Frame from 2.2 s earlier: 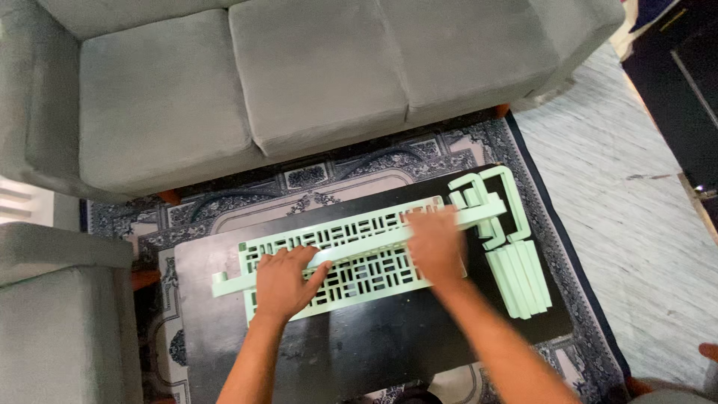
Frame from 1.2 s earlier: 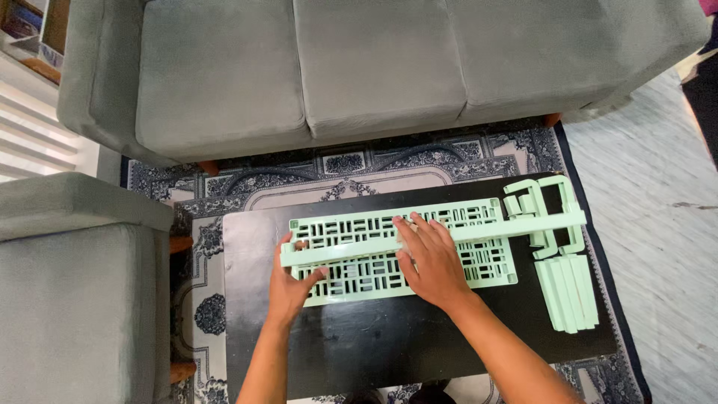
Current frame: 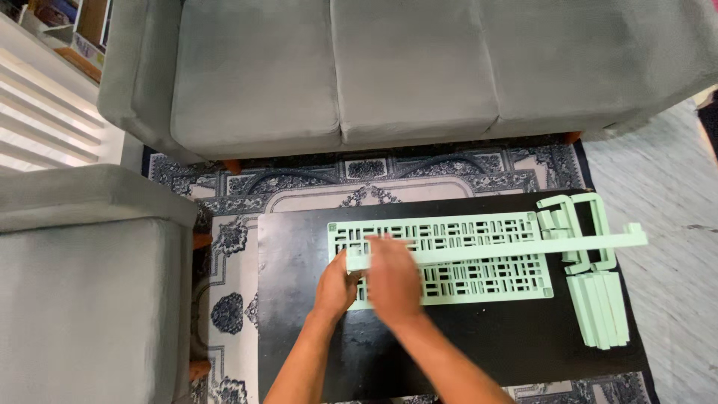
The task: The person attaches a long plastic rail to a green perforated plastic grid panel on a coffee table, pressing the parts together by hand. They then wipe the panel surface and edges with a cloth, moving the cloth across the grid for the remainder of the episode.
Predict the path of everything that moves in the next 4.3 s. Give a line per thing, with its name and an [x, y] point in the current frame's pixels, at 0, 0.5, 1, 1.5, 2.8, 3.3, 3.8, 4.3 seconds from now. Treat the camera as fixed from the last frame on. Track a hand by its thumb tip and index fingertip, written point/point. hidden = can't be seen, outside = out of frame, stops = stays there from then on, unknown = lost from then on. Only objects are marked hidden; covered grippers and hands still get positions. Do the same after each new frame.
green perforated plastic shelf panel: [494, 251] [487, 254] [491, 253] [548, 286] [505, 278] [495, 275] [492, 269] [493, 279]
beige cloth: [381, 241] [354, 245] [401, 245] [438, 284] [623, 236] [681, 241] [626, 198] [574, 206]
left hand: [356, 275]/[363, 257] [355, 271]/[359, 257] [365, 277]/[368, 271] [416, 290]/[436, 267] [476, 281]/[440, 264] [473, 280]/[438, 265] [460, 277]/[427, 261] [465, 286]/[428, 270]
right hand: [377, 259]/[374, 240] [354, 263]/[348, 236] [408, 234]/[402, 230] [456, 265]/[445, 251] [644, 227]/[638, 197] [565, 259]/[554, 227] [671, 204]/[638, 189] [602, 186]/[565, 188]

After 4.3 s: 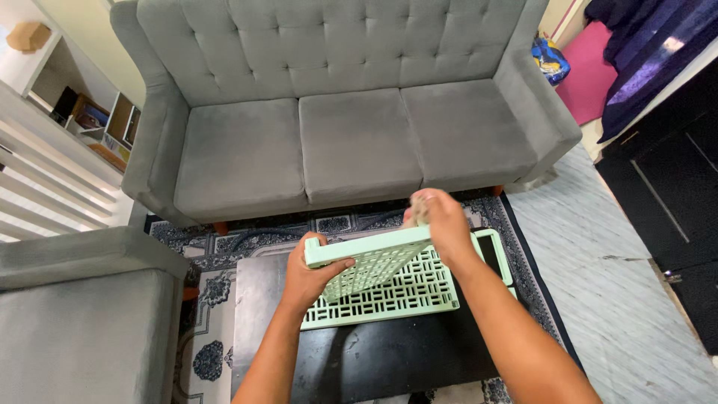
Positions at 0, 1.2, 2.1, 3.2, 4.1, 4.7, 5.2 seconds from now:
green perforated plastic shelf panel: [370, 258] [367, 260] [390, 250] [378, 255] [388, 249] [387, 245] [383, 243]
beige cloth: [420, 211] [410, 212] [343, 238] [468, 211] [359, 219] [332, 230] [309, 239]
left hand: [352, 263]/[327, 252] [350, 261]/[327, 251] [356, 256]/[348, 238] [360, 258]/[339, 242] [363, 253]/[349, 240] [335, 239]/[337, 227] [348, 246]/[347, 238]
right hand: [431, 197]/[415, 200] [419, 204]/[411, 192] [343, 251]/[341, 238] [468, 207]/[467, 191] [352, 232]/[348, 217] [307, 248]/[306, 231] [302, 227]/[297, 205]

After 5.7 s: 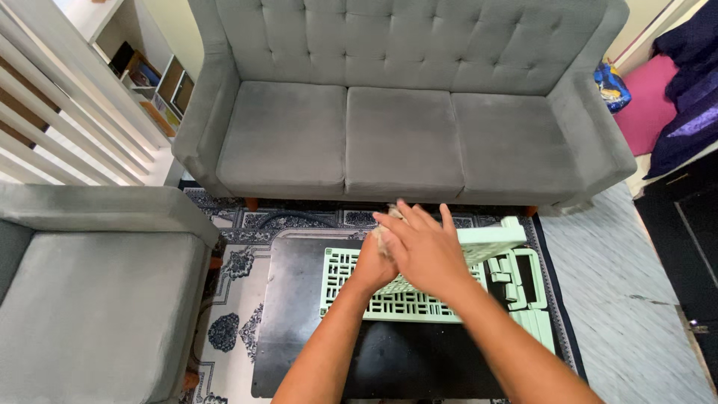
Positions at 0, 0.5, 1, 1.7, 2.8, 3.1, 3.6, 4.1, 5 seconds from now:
green perforated plastic shelf panel: [451, 251] [451, 249] [454, 248] [453, 250] [436, 259] [446, 252] [434, 261] [431, 256] [426, 256]
beige cloth: [387, 230] [390, 228] [387, 221] [392, 233] [489, 229] [394, 241] [489, 213] [512, 217] [506, 212]
left hand: [410, 244]/[413, 228] [410, 250]/[404, 240] [410, 244]/[409, 220] [409, 247]/[412, 239] [420, 261]/[414, 249] [406, 254]/[407, 245] [416, 264]/[407, 257] [412, 261]/[405, 253] [409, 261]/[401, 253]
right hand: [384, 231]/[377, 207] [399, 211]/[405, 225] [391, 235]/[387, 217] [395, 251]/[391, 228] [491, 233]/[485, 215] [399, 257]/[394, 236] [503, 219]/[490, 210] [535, 187]/[517, 181] [524, 194]/[525, 180]

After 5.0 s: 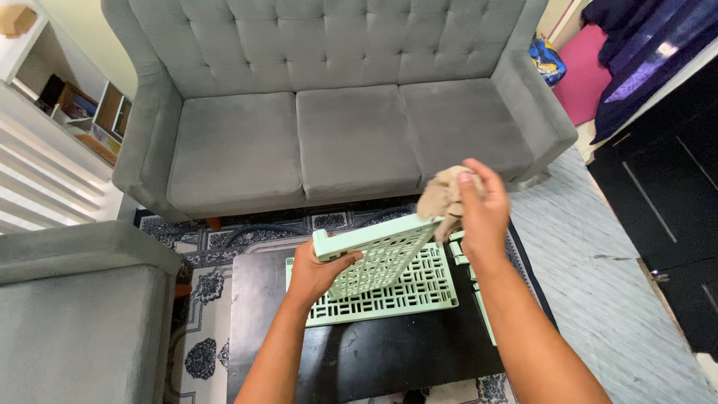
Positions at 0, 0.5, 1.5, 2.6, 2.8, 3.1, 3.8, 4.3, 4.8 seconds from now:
green perforated plastic shelf panel: [376, 250] [382, 249] [400, 237] [370, 275] [368, 270] [373, 262] stops
beige cloth: [445, 199] [472, 198] hidden [467, 245] [462, 245] [447, 234] [446, 229] [459, 241] [472, 225]
left hand: [359, 257]/[351, 251] [363, 257]/[349, 253] [364, 250]/[362, 234] [360, 276]/[359, 263] [358, 276]/[359, 263] [371, 267]/[369, 256] stops
right hand: [460, 180]/[460, 165] [471, 200]/[475, 186] [343, 240]/[337, 217] [470, 241]/[466, 233] [458, 241]/[461, 227] [433, 241]/[436, 229] [445, 236]/[441, 227] [468, 229]/[463, 223] [475, 221]/[469, 216]

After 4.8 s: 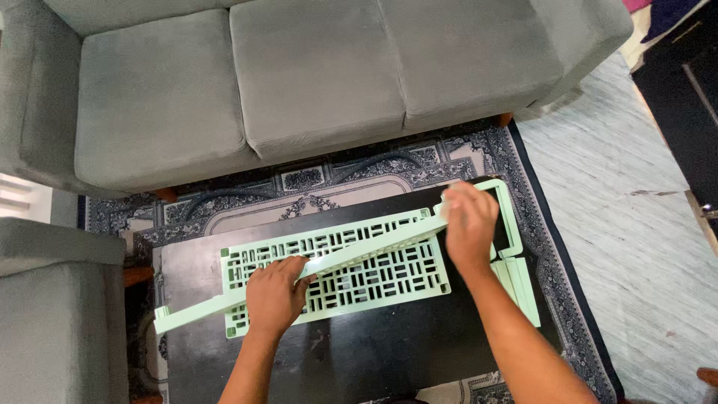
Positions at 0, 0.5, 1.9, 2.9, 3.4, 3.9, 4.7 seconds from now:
beige cloth: [449, 208] [440, 204] [386, 247] [371, 236] [342, 247] [379, 232] [440, 207]
left hand: [313, 275]/[305, 261] [315, 275]/[305, 262] [317, 283]/[306, 272] [259, 300]/[241, 298] [256, 300]/[242, 296] [259, 300]/[246, 296] [257, 299]/[247, 285]
right hand: [452, 202]/[444, 195] [440, 192]/[432, 184] [346, 261]/[342, 247] [360, 246]/[355, 236] [328, 261]/[315, 248] [265, 286]/[261, 269] [445, 208]/[435, 200]

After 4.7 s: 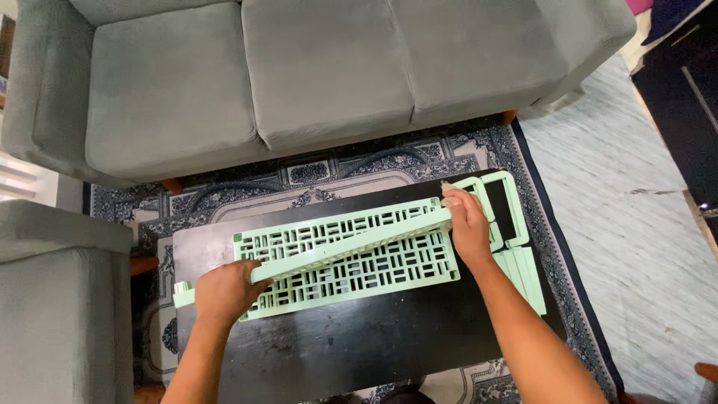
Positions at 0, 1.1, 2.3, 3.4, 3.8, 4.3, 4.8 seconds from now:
green perforated plastic shelf panel: [331, 254] [347, 258] [353, 252] [334, 261] [330, 255] stops
beige cloth: [451, 196] [379, 231] [212, 263] [170, 264] [193, 264] [192, 268] [179, 275]
left hand: [270, 283]/[260, 269] [282, 281]/[277, 268] [241, 288]/[240, 277] [225, 288]/[231, 271] [231, 289]/[233, 279] [226, 292]/[229, 279] [228, 286]/[230, 267]
right hand: [457, 198]/[447, 190] [368, 242]/[365, 231] [209, 291]/[206, 273] [169, 283]/[164, 262] [186, 263]/[192, 245] [191, 259]/[202, 255] [186, 289]/[178, 271]

